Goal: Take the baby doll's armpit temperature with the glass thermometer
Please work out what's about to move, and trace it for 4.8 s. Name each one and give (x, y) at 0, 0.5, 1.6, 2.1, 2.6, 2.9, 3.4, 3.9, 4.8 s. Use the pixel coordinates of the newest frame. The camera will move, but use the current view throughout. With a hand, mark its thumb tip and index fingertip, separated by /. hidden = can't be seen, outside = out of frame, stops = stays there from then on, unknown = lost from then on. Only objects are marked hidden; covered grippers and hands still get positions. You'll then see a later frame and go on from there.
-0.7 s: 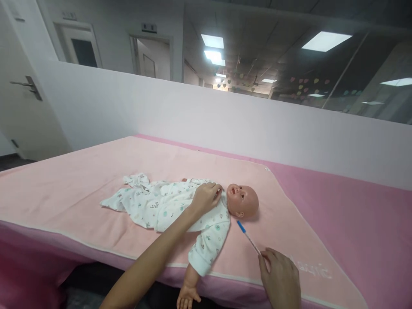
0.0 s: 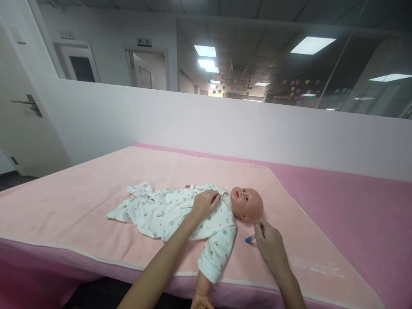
glass thermometer with blue end: (256, 237) (249, 237) (248, 238) (256, 234) (242, 238) (268, 187) (358, 189) (305, 220) (256, 248)
right hand: (257, 223)/(259, 235) (252, 215)/(246, 224) (252, 218)/(246, 225) (256, 219)/(253, 234) (245, 204)/(239, 235) (266, 178)/(269, 195) (274, 180)/(262, 187) unknown

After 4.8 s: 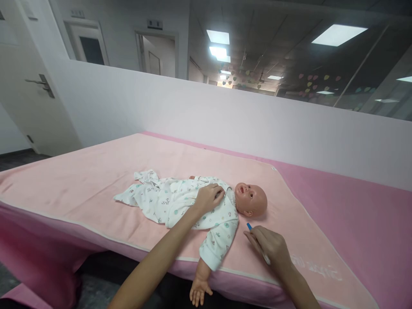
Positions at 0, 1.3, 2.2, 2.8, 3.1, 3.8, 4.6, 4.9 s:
left hand: (224, 191)/(224, 195) (221, 193)/(222, 194) (221, 189)/(222, 194) (221, 191)/(221, 195) (221, 191)/(221, 196) (217, 187)/(219, 190) (206, 199)/(209, 198) (205, 199)/(208, 199)
right hand: (248, 232)/(249, 238) (224, 193)/(218, 186) (225, 196)/(219, 186) (225, 195)/(218, 188) (225, 195)/(218, 188) (227, 196)/(220, 187) (217, 202)/(210, 197) (213, 201)/(208, 200)

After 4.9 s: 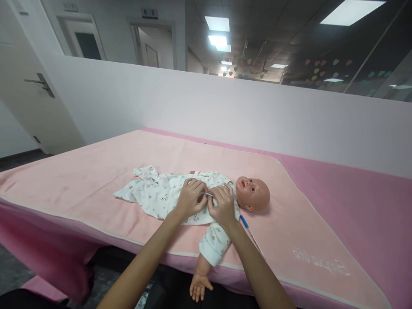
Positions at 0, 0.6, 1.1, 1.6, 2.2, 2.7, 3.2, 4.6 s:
glass thermometer with blue end: (252, 235) (252, 235) (252, 235) (252, 235) (252, 235) (252, 235) (252, 235) (224, 180)
left hand: (204, 195)/(207, 194) (204, 191)/(207, 192) (205, 191)/(206, 194) (187, 191)/(190, 196) (186, 192)/(189, 196) (185, 190)/(188, 193) (217, 177)/(220, 179) (225, 163)/(222, 168)
right hand: (212, 197)/(207, 195) (209, 194)/(207, 192) (210, 193)/(209, 195) (212, 194)/(209, 193) (190, 197)/(187, 196) (206, 199)/(198, 194) (267, 250)/(267, 246) (232, 180)/(231, 184)

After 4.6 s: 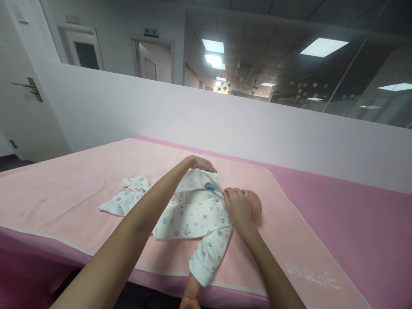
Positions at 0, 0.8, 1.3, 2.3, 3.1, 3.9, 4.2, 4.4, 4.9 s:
left hand: (218, 174)/(215, 179) (222, 189)/(216, 196) (209, 183)/(203, 186) (209, 185)/(201, 189) stops
right hand: (225, 191)/(224, 195) (221, 192)/(222, 192) (234, 197)/(228, 196) unknown

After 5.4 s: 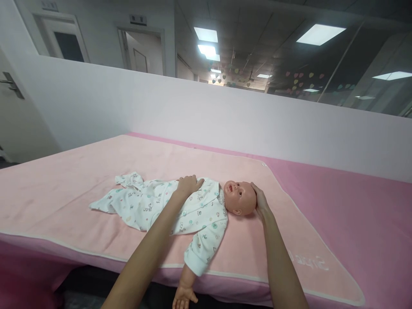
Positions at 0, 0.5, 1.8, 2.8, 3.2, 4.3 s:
glass thermometer with blue end: hidden hidden hidden (235, 167) (250, 221) (248, 239)
left hand: (203, 180)/(196, 184) (202, 178)/(197, 180) (207, 167)/(205, 172) (212, 195)/(209, 190) (214, 190)/(214, 196) (205, 182)/(205, 182)
right hand: (250, 183)/(243, 184) (250, 183)/(243, 186) (219, 184)/(214, 186) (258, 179)/(252, 181) (269, 236)/(264, 231) (213, 199)/(207, 191)

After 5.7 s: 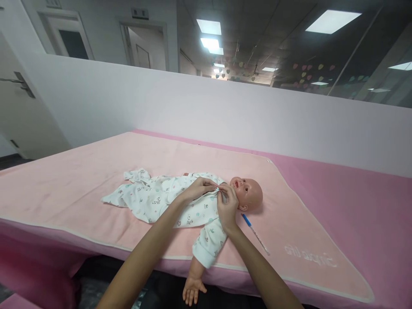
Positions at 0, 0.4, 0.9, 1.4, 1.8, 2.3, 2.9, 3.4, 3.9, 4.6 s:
left hand: (218, 189)/(221, 189) (219, 191)/(221, 191) (217, 189)/(220, 192) (219, 191)/(220, 191) (219, 193)/(219, 192) (216, 189)/(219, 191) (216, 188)/(220, 186) (199, 196)/(203, 191) (171, 199)/(186, 190) (201, 195)/(205, 189)
right hand: (221, 192)/(218, 188) (221, 191)/(218, 189) (223, 191)/(217, 189) (223, 192)/(218, 190) (223, 192)/(218, 190) (222, 193)/(216, 189) (220, 191)/(221, 185) (209, 197)/(202, 196) (205, 197)/(202, 193) (206, 195)/(204, 195)

